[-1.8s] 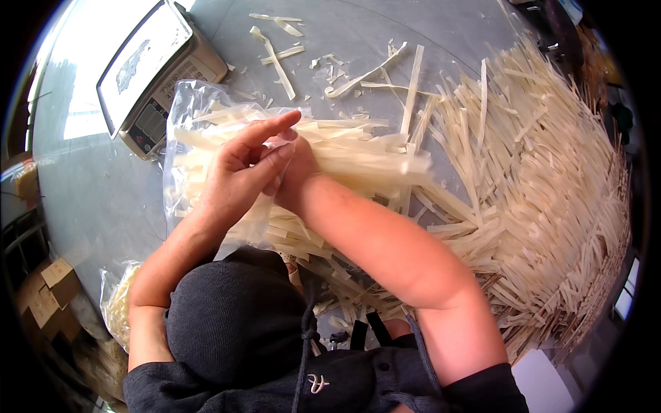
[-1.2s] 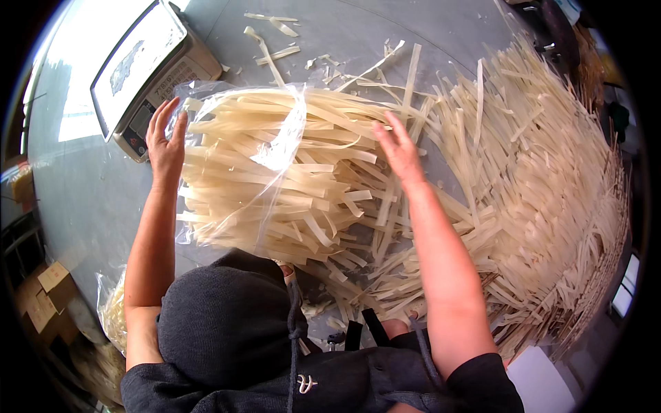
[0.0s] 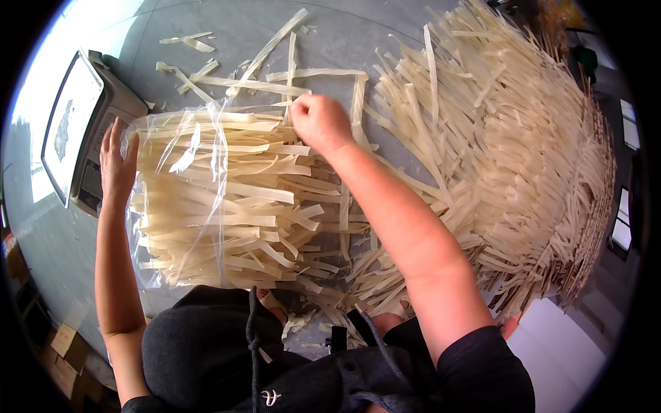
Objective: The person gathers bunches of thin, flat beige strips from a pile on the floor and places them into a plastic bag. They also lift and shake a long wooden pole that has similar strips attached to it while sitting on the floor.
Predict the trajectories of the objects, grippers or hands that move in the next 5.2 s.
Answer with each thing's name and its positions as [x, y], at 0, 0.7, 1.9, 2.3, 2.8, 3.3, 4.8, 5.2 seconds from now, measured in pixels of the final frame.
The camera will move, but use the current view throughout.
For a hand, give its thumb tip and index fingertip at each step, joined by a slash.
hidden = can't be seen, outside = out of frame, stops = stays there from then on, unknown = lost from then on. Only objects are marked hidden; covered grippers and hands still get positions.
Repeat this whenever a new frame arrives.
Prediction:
clear plastic bag of beige strips: [191, 196] [178, 196] [179, 182] stops
a few long beige strips: [429, 108] [436, 113] [468, 153] [513, 229] hidden hidden hidden hidden
thick bunch of flat beige strips: [413, 243] [413, 243] [413, 243] [413, 243] [429, 238] [430, 241] [393, 254] [394, 246]
left hand: [138, 135]/[126, 119] [208, 130]/[208, 115] [337, 185]/[346, 130] [454, 244]/[443, 239] [438, 209]/[442, 189] [428, 237]/[426, 220] [406, 240]/[376, 199] [393, 225]/[366, 199]
right hand: [290, 106]/[292, 108] [430, 101]/[425, 101] [460, 133]/[456, 119] [521, 218]/[516, 204] [432, 251]/[433, 251] [449, 246]/[443, 234] [391, 188]/[388, 175] [410, 245]/[431, 232]

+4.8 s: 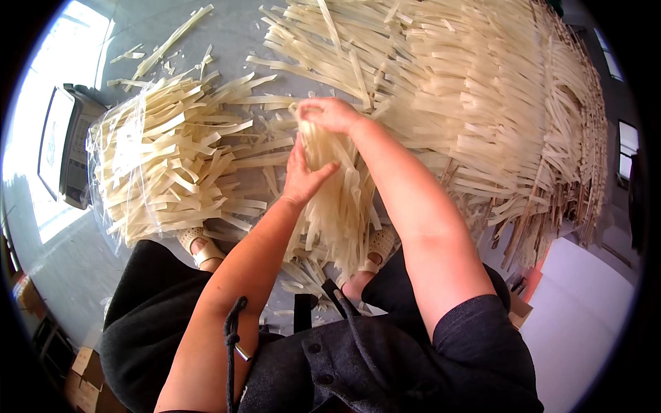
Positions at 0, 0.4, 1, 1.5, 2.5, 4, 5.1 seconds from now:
clear plastic bag of beige strips: [139, 165] [139, 165] [139, 165] [139, 165] [139, 170] [130, 190] [135, 186]
thick bunch of flat beige strips: [330, 186] [335, 181] [326, 183] [320, 176] [304, 163] [182, 190] hidden
single flat beige strip: hidden hidden hidden hidden hidden [203, 130] [197, 106]
left hand: [337, 166]/[298, 134] [323, 156]/[292, 138] [322, 143]/[306, 147] [328, 153]/[310, 150] [163, 199]/[159, 188] [149, 217]/[150, 199] [157, 207]/[139, 183]
right hand: [298, 112]/[300, 106] [352, 175]/[383, 164] [309, 185]/[359, 141] [301, 182]/[345, 142] [309, 179]/[340, 126] [206, 146]/[228, 106] [194, 104]/[201, 99]

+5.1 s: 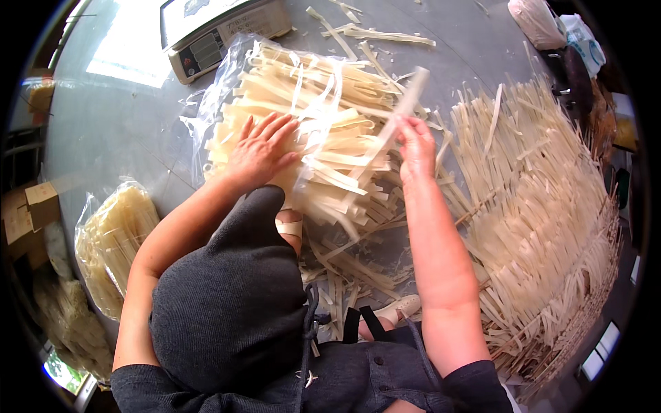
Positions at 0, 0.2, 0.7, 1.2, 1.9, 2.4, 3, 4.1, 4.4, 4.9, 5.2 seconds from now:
single flat beige strip: [398, 119] [465, 163] [327, 124] hidden hidden hidden hidden hidden hidden hidden hidden
small bunch of beige strips: hidden hidden hidden hidden hidden [432, 182] [440, 195] [371, 279] [347, 298] [411, 235] [415, 221]
left hand: [295, 157]/[295, 123] [288, 163]/[289, 131] [291, 165]/[299, 134] [287, 166]/[303, 145] [278, 173]/[295, 150] [277, 163]/[293, 143] [274, 159]/[288, 141] [250, 176]/[260, 163] [254, 176]/[265, 167] [254, 168]/[266, 159] [268, 167]/[282, 159]
right hand: [401, 116]/[405, 118] [479, 135]/[477, 134] [349, 137]/[348, 134] [382, 112]/[380, 119] [398, 102]/[402, 97] [439, 173]/[456, 172] [440, 172]/[450, 175] [374, 285]/[377, 271] [326, 306]/[331, 304] [436, 239]/[432, 233] [404, 219]/[399, 198]

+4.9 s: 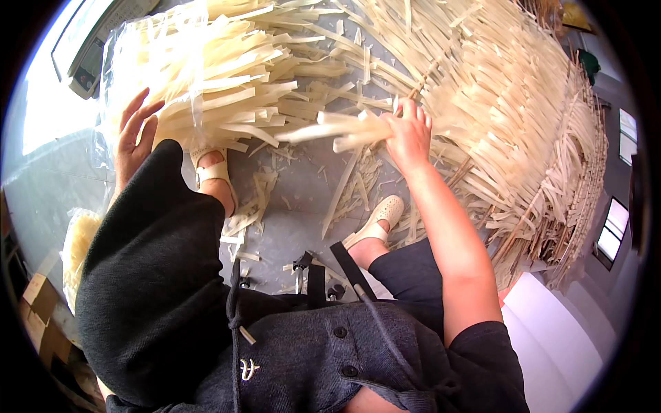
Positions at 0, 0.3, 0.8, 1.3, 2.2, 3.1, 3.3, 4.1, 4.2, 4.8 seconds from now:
clear plastic bag of beige strips: [165, 83] [165, 83] [181, 70] [157, 73] [143, 72] [168, 78] [176, 78] [176, 67] [175, 67] [212, 59]
small bunch of beige strips: [356, 129] [360, 118] [361, 176] [309, 35] [263, 52] hidden hidden hidden hidden hidden
left hand: [153, 121]/[161, 107] [164, 113]/[175, 99] [213, 81]/[204, 58] [147, 88]/[149, 81] [185, 83]/[185, 76] [102, 92]/[99, 83] [102, 95]/[112, 93] [131, 86]/[117, 70] [122, 91]/[111, 77] [138, 66]/[156, 32]
right hand: [387, 125]/[380, 119] [347, 120]/[331, 100] [370, 169]/[366, 156] [333, 53]/[324, 26] [207, 84]/[180, 69] [285, 18]/[296, 3] [291, 38]/[290, 34] [336, 91]/[339, 89] [299, 96]/[305, 88] [459, 183]/[460, 182]

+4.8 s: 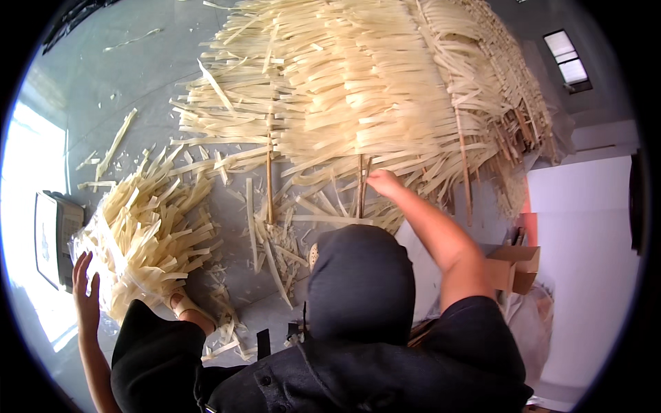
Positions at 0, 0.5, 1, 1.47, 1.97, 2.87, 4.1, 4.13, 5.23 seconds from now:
long wooden pole: [271, 108] [271, 108] [267, 105] [284, 116] [270, 131] [299, 159] [270, 201] [272, 198] [298, 201]
row of looped beige strips: [232, 103] [232, 103] [226, 106] [242, 114] [230, 141] [304, 183] [263, 202] [265, 200] [285, 209]
left hand: [95, 277]/[89, 255] [211, 231]/[215, 218] [274, 203]/[268, 205] [318, 215]/[317, 221] [342, 258]/[339, 255] [231, 135]/[231, 125] [90, 138]/[101, 134] [94, 134]/[107, 129] [128, 169]/[151, 156]
right hand: [365, 182]/[370, 178] [336, 193]/[344, 192] [308, 184]/[308, 185] [286, 158]/[284, 166] [305, 199]/[306, 203] [417, 220]/[424, 206] [443, 205]/[437, 211] [445, 205]/[437, 210] [452, 201]/[432, 195]

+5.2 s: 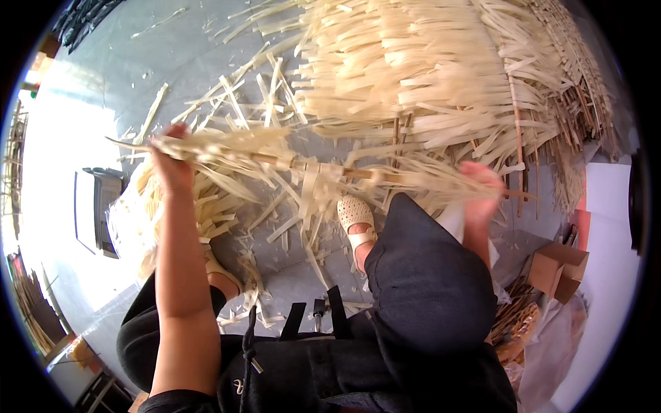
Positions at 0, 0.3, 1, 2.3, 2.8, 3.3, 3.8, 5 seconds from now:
long wooden pole: [320, 167] [318, 170] [316, 161] [316, 175] [371, 192] [379, 202] [538, 239] hidden
row of looped beige strips: [310, 176] [303, 178] [321, 158] [275, 192] [306, 196] [307, 199] [285, 203] [287, 202]
left hand: [149, 141]/[172, 127] [179, 146]/[200, 136] [204, 140]/[242, 132] [349, 196]/[357, 178] [362, 190]/[360, 186] [355, 194]/[352, 193] [309, 181]/[312, 165] [242, 201]/[239, 188]
right hand: [504, 184]/[481, 173] [485, 179]/[463, 169] [463, 154]/[424, 145] [373, 203]/[369, 190] [449, 242]/[449, 225] [484, 265]/[484, 261] [561, 300]/[562, 301] [465, 355]/[469, 356]

